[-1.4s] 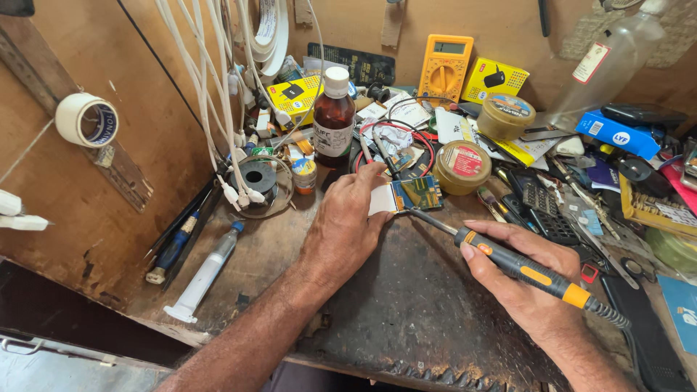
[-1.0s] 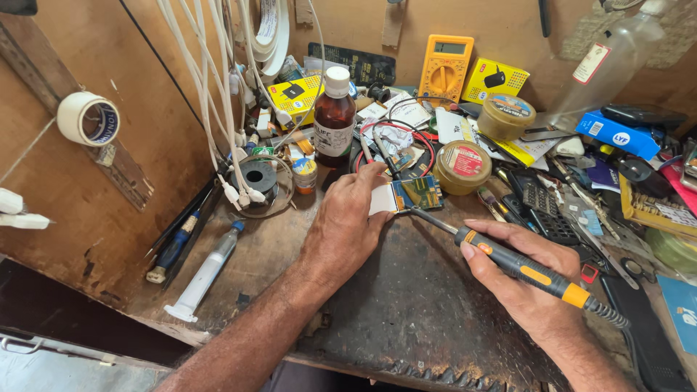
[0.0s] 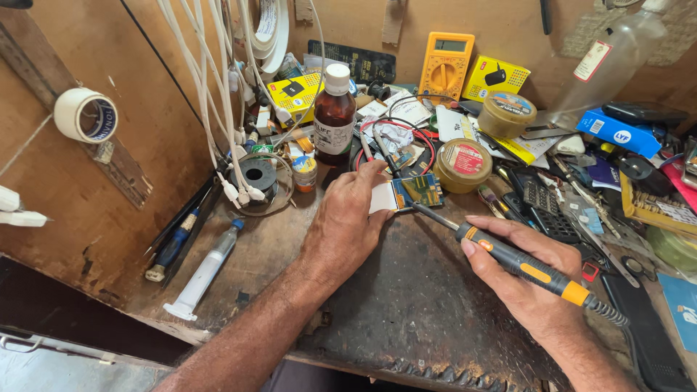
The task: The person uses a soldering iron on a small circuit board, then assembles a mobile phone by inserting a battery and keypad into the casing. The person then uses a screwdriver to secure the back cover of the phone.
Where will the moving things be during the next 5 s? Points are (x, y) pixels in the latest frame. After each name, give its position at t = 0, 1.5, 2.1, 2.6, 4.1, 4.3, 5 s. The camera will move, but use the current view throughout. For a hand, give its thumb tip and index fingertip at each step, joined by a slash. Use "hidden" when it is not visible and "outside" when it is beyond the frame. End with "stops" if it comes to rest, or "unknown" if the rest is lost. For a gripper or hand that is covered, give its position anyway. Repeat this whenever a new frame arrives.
grey and orange soldering iron: (506, 256) (502, 254) (502, 254) (502, 255) (504, 253) (506, 253) outside
left hand: (388, 214)/(380, 164) (387, 214)/(379, 164) (387, 215)/(381, 166) (386, 215)/(381, 166) (386, 215)/(379, 164) (387, 213)/(382, 165) (432, 213)/(402, 157)
right hand: (471, 249)/(475, 220) (466, 250)/(471, 233) (467, 250)/(471, 235) (467, 250)/(473, 237) (470, 248)/(475, 233) (470, 249)/(481, 216) (650, 235)/(676, 201)

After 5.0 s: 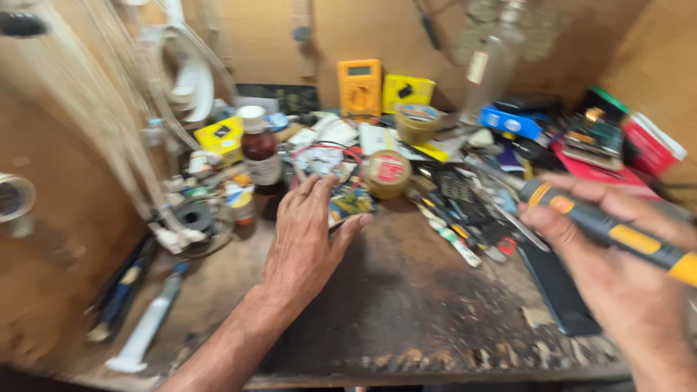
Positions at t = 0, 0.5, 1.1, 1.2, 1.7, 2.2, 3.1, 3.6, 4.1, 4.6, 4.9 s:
grey and orange soldering iron: (594, 221) outside outside outside outside outside outside hidden hidden hidden hidden
phone circuit board with screen: (343, 206) (318, 209) (318, 209) (318, 209) (318, 209) (318, 209) (318, 209) (318, 209) (318, 209) (365, 211) (367, 217)
round flux tub with red label: (386, 173) (386, 173) (386, 173) (386, 173) (386, 173) (386, 173) (386, 173) (386, 173) (408, 171) (413, 174) (416, 176)
left hand: (366, 219)/(332, 173) (686, 251)/(662, 145) outside outside outside outside outside (649, 178)/(681, 94) (373, 208)/(379, 161) (362, 225)/(361, 182) (368, 231)/(362, 183)
right hand: (532, 212)/(548, 181) outside outside outside outside outside outside (693, 148)/outside (389, 198)/(394, 165) (397, 181)/(393, 153) (413, 178)/(410, 159)

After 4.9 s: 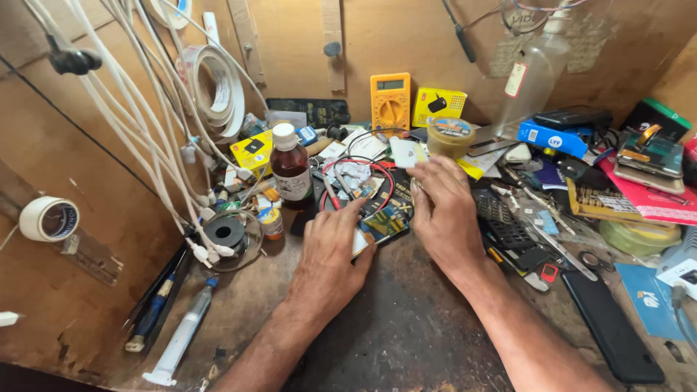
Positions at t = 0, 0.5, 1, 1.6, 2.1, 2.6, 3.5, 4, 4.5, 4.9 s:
round flux tub with red label: (419, 187) (437, 189) stops
left hand: (371, 247)/(361, 198) (368, 249)/(356, 199) (370, 252)/(354, 200) (365, 250)/(348, 201) (365, 252)/(345, 200) (367, 253)/(343, 201) (366, 253)/(342, 200) (368, 252)/(341, 199) (368, 253)/(345, 204) (370, 253)/(349, 204)
right hand: (415, 190)/(411, 171) (400, 238)/(381, 213) (396, 247)/(381, 218) (382, 263)/(382, 209) (372, 257)/(362, 219) (406, 257)/(402, 214) (388, 264)/(367, 235) (386, 263)/(366, 233) (383, 255)/(367, 230) (390, 263)/(373, 237)

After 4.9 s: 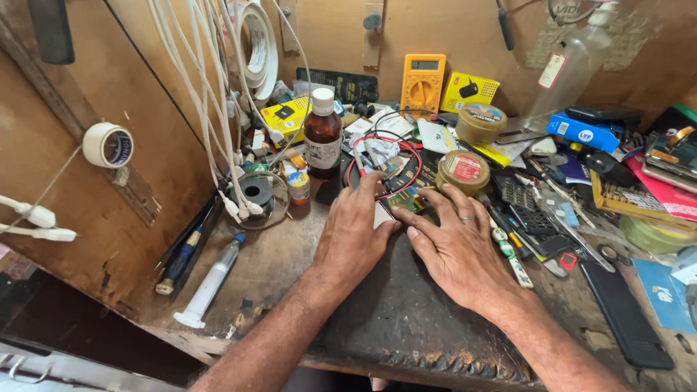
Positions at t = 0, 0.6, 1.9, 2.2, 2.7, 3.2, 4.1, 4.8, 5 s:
phone circuit board with screen: (393, 208) (399, 205) (392, 209) (400, 201) (410, 198) (407, 194) (411, 197) (413, 190) (418, 185)
left hand: (394, 224)/(380, 173) (392, 224)/(385, 183) (373, 220)/(356, 175) (399, 204)/(380, 160) (404, 202)/(383, 156) (405, 206)/(385, 161) (402, 212)/(389, 191) (407, 204)/(395, 164) (416, 201)/(403, 156)
right hand: (414, 235)/(398, 209) (423, 235)/(409, 212) (411, 241)/(406, 200) (414, 238)/(417, 191) (422, 239)/(430, 182) (424, 244)/(432, 186) (462, 224)/(457, 198) (455, 228)/(454, 202) (456, 225)/(455, 200)

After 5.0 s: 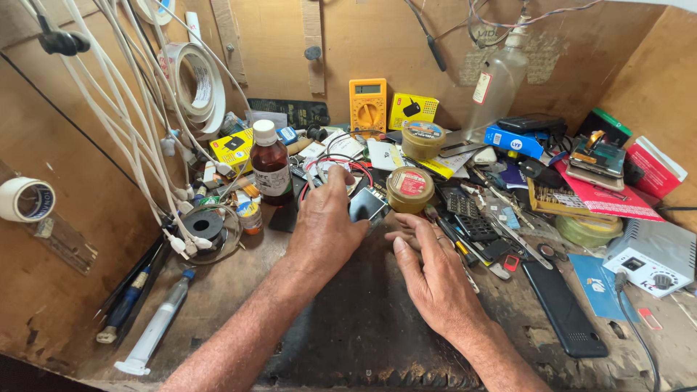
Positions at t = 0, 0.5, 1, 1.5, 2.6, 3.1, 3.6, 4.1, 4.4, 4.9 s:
phone circuit board with screen: (365, 207) (391, 219) (385, 248) (403, 223) (518, 207) (518, 209) (529, 207) (530, 208) (526, 209) (546, 210)
black phone casing with keypad: (468, 212) (468, 212) (468, 212) (468, 212) hidden hidden hidden (360, 158) (337, 192) (334, 200)
left hand: (365, 222)/(347, 181) (396, 236)/(369, 182) (389, 223)/(380, 201) (389, 203)/(372, 190) (478, 203)/(445, 180) (489, 211)/(451, 187) (478, 195)/(461, 187) (371, 168)/(344, 158) (331, 187)/(316, 183) (474, 269)/(481, 251)
right hand: (400, 242)/(399, 218) (404, 221)/(400, 227) (400, 225)/(392, 220) (383, 236)/(412, 203) (495, 220)/(531, 202) (495, 220)/(532, 203) (505, 214)/(542, 200) (507, 215)/(544, 200) (504, 215)/(539, 199) (520, 214)/(558, 208)

